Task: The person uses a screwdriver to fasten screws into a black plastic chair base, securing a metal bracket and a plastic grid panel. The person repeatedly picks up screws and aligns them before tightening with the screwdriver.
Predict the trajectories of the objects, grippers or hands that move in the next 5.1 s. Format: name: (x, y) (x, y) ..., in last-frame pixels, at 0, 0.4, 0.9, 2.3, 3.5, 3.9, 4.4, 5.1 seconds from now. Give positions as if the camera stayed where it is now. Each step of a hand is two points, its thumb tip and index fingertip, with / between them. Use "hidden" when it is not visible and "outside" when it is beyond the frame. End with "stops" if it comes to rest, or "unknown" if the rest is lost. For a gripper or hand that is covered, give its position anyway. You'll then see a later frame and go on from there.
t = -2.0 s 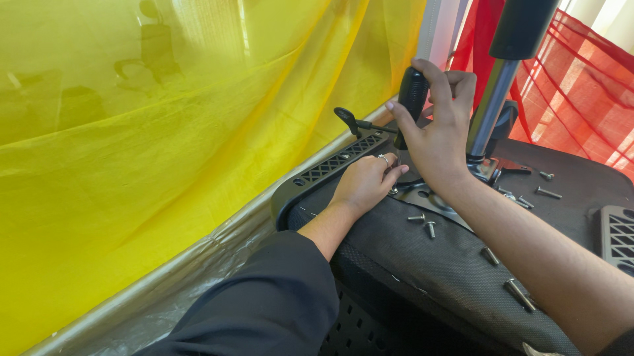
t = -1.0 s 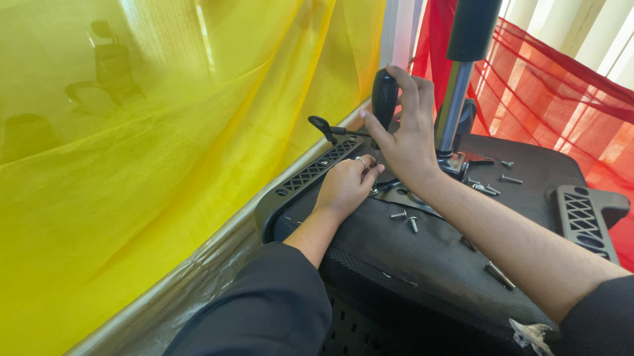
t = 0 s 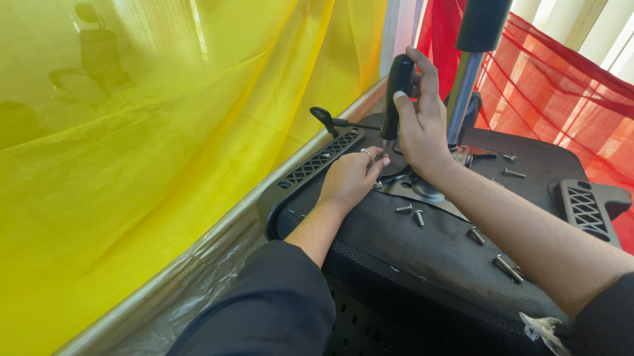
black-handled screwdriver: (392, 107) (393, 111) (396, 103) (381, 102) (384, 101) (389, 101) (398, 100) (355, 106)
left hand: (387, 159)/(382, 160) (385, 162)/(381, 160) (386, 162)/(379, 164) (381, 158)/(378, 157) (381, 161)/(382, 157) (385, 163)/(377, 162) (381, 165)/(381, 157) (380, 162)/(367, 168)
right hand: (399, 99)/(413, 52) (394, 92)/(416, 46) (385, 105)/(417, 50) (375, 115)/(403, 58) (379, 113)/(397, 82) (371, 117)/(389, 93) (380, 112)/(395, 92) (377, 120)/(388, 91)

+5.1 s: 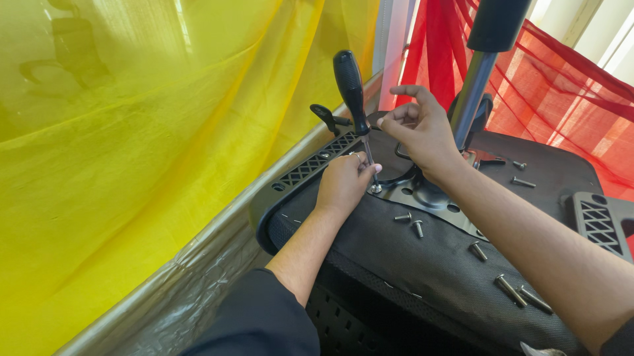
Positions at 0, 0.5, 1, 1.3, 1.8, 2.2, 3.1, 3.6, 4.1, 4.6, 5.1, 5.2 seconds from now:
black-handled screwdriver: (356, 107) (392, 100) (400, 99) (401, 100) (404, 99) (404, 100) (396, 96) (396, 98) (398, 99) (405, 101) (399, 98) (398, 98)
left hand: (381, 167)/(367, 173) (385, 168)/(381, 164) (388, 170)/(379, 168) (383, 167)/(382, 161) (381, 168)/(383, 158) (383, 171)/(384, 164) (382, 167)/(383, 158) (385, 168)/(378, 163) stops
right hand: (379, 124)/(392, 92) (384, 119)/(387, 100) (387, 114)/(408, 87) (394, 109)/(416, 75) (395, 109)/(415, 79) (385, 111)/(401, 82) (391, 105)/(400, 82) (385, 107)/(400, 82) (382, 106)/(389, 96) (385, 111)/(393, 99) (392, 106)/(402, 88) (388, 109)/(398, 90)

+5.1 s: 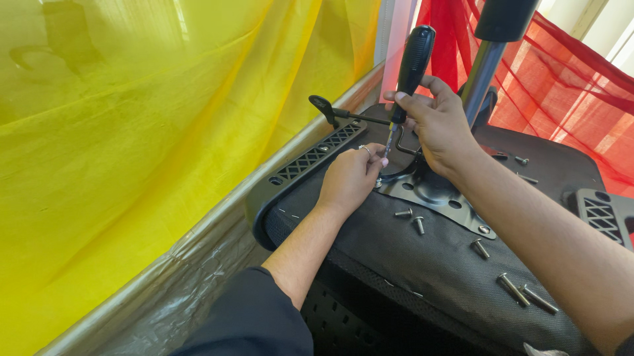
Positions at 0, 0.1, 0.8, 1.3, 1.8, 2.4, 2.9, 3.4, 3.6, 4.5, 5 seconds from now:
black-handled screwdriver: (406, 87) (406, 88) (400, 91) (396, 95) (398, 90) (397, 88) (388, 90) (395, 90) (399, 87) (395, 88) (393, 87)
right hand: (399, 96)/(410, 76) (395, 99)/(405, 79) (386, 101)/(395, 83) (380, 104)/(395, 84) (384, 97)/(399, 74) (384, 95)/(401, 69) (381, 102)/(391, 73) (378, 106)/(409, 66) (381, 100)/(400, 77) (378, 109)/(388, 96) (384, 107)/(396, 83)

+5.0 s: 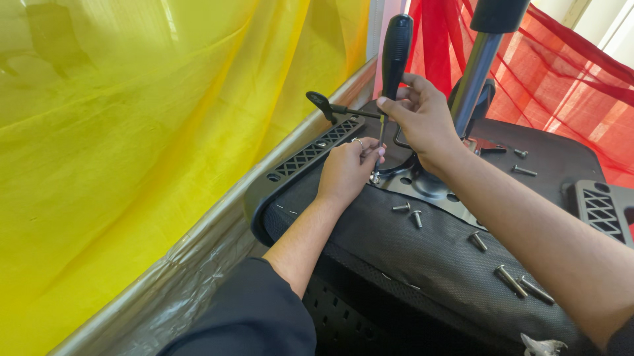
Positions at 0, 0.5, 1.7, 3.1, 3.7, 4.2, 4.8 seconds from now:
right hand: (381, 102)/(393, 78) (396, 98)/(399, 79) (388, 97)/(407, 70) (383, 94)/(404, 67) (383, 93)/(395, 67) (379, 96)/(406, 65) (372, 97)/(382, 80)

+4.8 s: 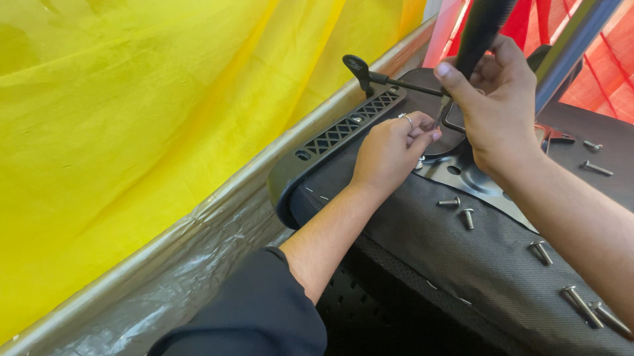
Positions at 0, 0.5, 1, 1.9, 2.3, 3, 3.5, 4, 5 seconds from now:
black-handled screwdriver: (465, 61) (457, 64) (451, 59) (452, 60) (454, 64) (462, 57) (461, 49) (468, 52) (446, 54)
right hand: (446, 71)/(460, 50) (446, 71)/(462, 51) (438, 78)/(450, 60) (445, 78)/(463, 43) (456, 73)/(467, 43) (456, 68)/(465, 45) (456, 73)/(465, 42) (444, 73)/(471, 43) (438, 80)/(450, 52)

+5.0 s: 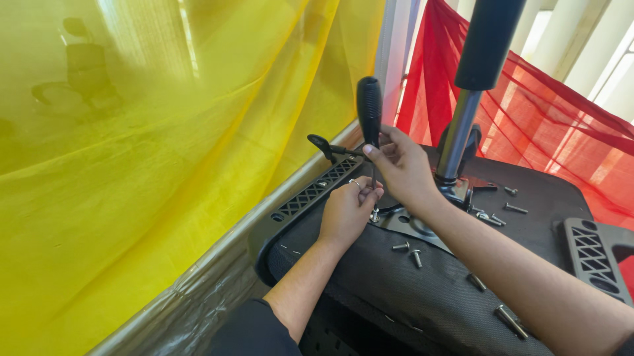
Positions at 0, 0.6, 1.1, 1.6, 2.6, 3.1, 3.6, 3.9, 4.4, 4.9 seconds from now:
black-handled screwdriver: (371, 132) (376, 131) (386, 128) (379, 123) (391, 129) (389, 127) (381, 125) (380, 127) (389, 129) (390, 125)
right hand: (368, 150)/(374, 130) (367, 147)/(378, 134) (373, 144)/(388, 124) (374, 141)/(381, 126) (372, 144)/(388, 138) (380, 144)/(396, 106) (380, 143)/(393, 110) (373, 143)/(388, 115) (374, 141)/(390, 120) (379, 141)/(400, 114)

